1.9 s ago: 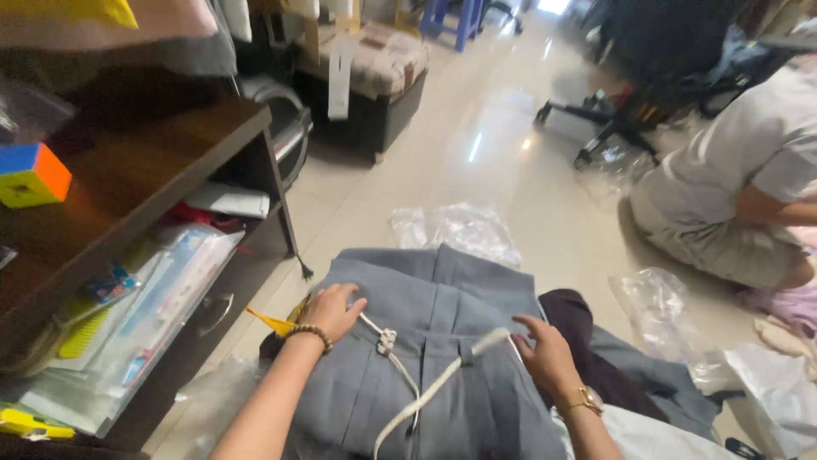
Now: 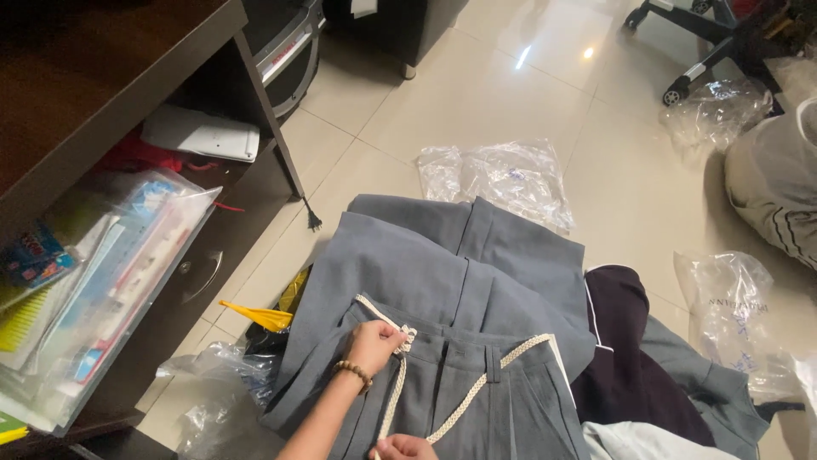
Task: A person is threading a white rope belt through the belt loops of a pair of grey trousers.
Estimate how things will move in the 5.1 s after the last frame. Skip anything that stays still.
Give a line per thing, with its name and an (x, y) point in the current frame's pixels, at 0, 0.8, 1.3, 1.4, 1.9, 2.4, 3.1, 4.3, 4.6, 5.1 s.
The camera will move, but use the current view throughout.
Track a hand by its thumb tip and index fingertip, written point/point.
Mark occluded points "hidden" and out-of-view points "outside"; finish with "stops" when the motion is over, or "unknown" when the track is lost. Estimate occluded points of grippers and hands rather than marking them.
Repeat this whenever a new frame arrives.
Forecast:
left hand: (406, 335)/(396, 345) (409, 331)/(407, 338) (407, 329)/(403, 338) (406, 328)/(402, 337) (398, 322)/(397, 331) stops

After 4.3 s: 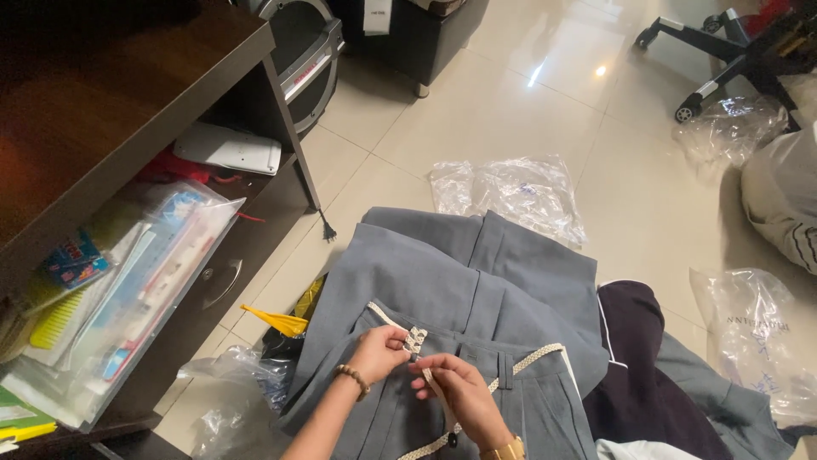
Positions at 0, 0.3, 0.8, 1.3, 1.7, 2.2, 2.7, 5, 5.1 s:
left hand: (408, 354)/(408, 338) (411, 350)/(412, 341) (410, 347)/(409, 340) (406, 351)/(412, 339) (401, 359)/(410, 344) (398, 363)/(408, 345) (400, 370)/(398, 352) unknown
right hand: (432, 368)/(416, 367) (429, 385)/(422, 365) (470, 342)/(461, 346) (418, 357)/(421, 358) (414, 354)/(419, 363) (404, 358)/(410, 363) (406, 356)/(405, 359) (419, 321)/(429, 333) (414, 321)/(422, 337)

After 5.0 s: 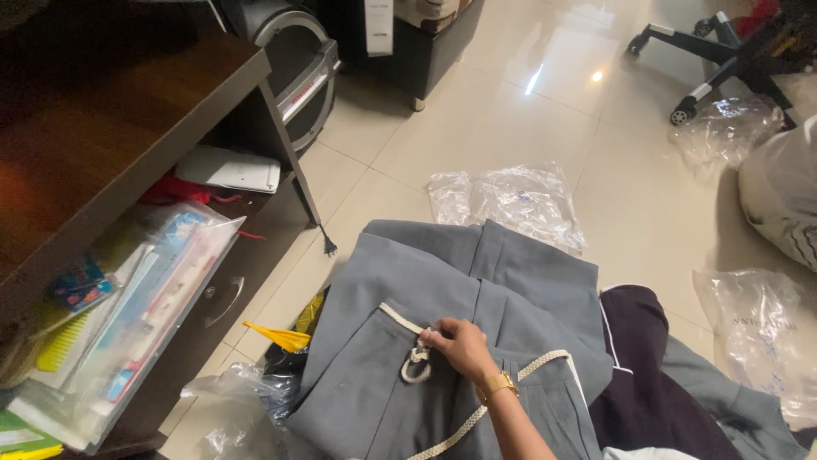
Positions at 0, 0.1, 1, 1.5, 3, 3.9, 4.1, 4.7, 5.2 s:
right hand: (420, 333)/(431, 345) (415, 334)/(424, 349) (424, 340)/(431, 344) (429, 372)/(428, 367) (439, 364)/(434, 363) (442, 367)/(438, 365) (437, 372)/(442, 359) (438, 370)/(434, 372) (432, 363)/(434, 367)

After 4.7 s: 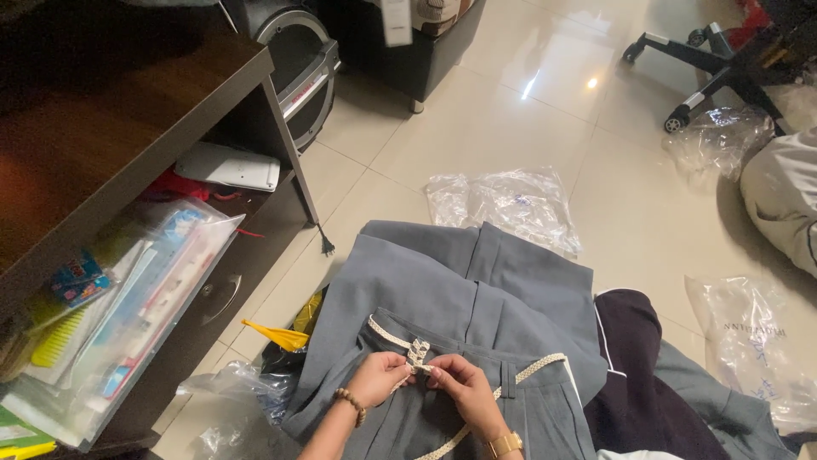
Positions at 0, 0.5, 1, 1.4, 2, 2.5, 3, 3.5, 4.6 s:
left hand: (411, 369)/(412, 372) (411, 369)/(414, 374) (412, 367)/(415, 370) (419, 375)/(419, 373) (419, 379)/(421, 367) (403, 378)/(414, 372) (412, 373)/(417, 360) (394, 394)/(399, 382) (413, 364)/(413, 358)
right hand: (433, 370)/(428, 371) (428, 363)/(429, 366) (415, 384)/(413, 392) (422, 383)/(423, 394) (435, 368)/(433, 372) (424, 369)/(426, 369) (421, 345)/(425, 360) (426, 332)/(429, 349) (427, 344)/(428, 356)

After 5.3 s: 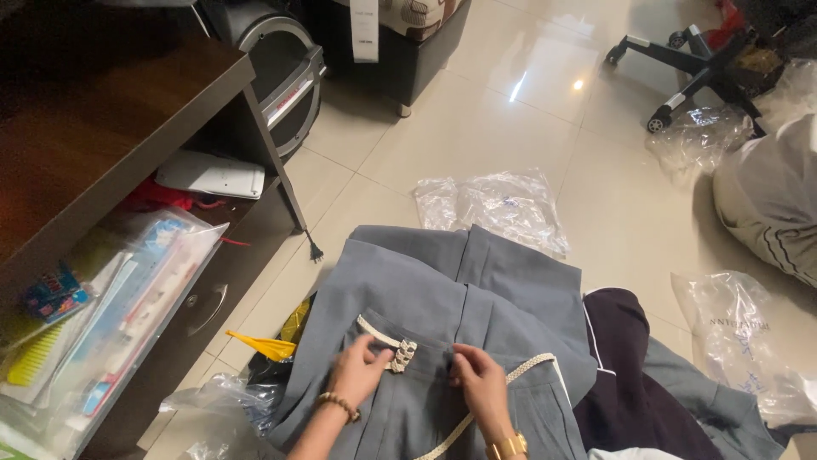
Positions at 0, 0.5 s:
left hand: (390, 352)/(376, 340) (379, 324)/(366, 317)

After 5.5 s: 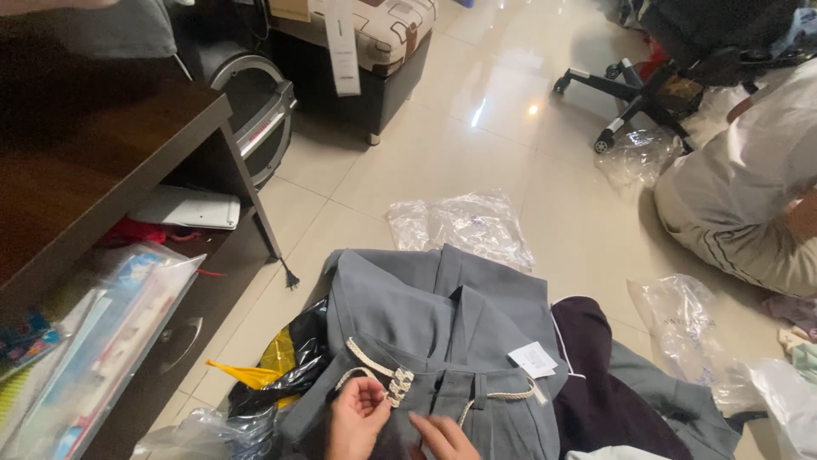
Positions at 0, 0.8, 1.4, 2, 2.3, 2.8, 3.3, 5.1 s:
white braided rope belt: (400, 386) (402, 395) (398, 396) (402, 401) (409, 401) (399, 376) (414, 384) (384, 367)
left hand: (389, 400)/(380, 390) (387, 408)/(386, 397) (384, 404)/(386, 391) (390, 408)/(390, 394) (397, 414)/(399, 400) (389, 389)/(395, 367) (412, 385)/(409, 389) (378, 348)/(369, 341)
right hand: (417, 439)/(409, 415) (409, 426)/(409, 426) (402, 422)/(413, 447) (403, 431)/(419, 445) (405, 423)/(407, 429) (447, 419)/(449, 433) (441, 426)/(437, 434) unknown

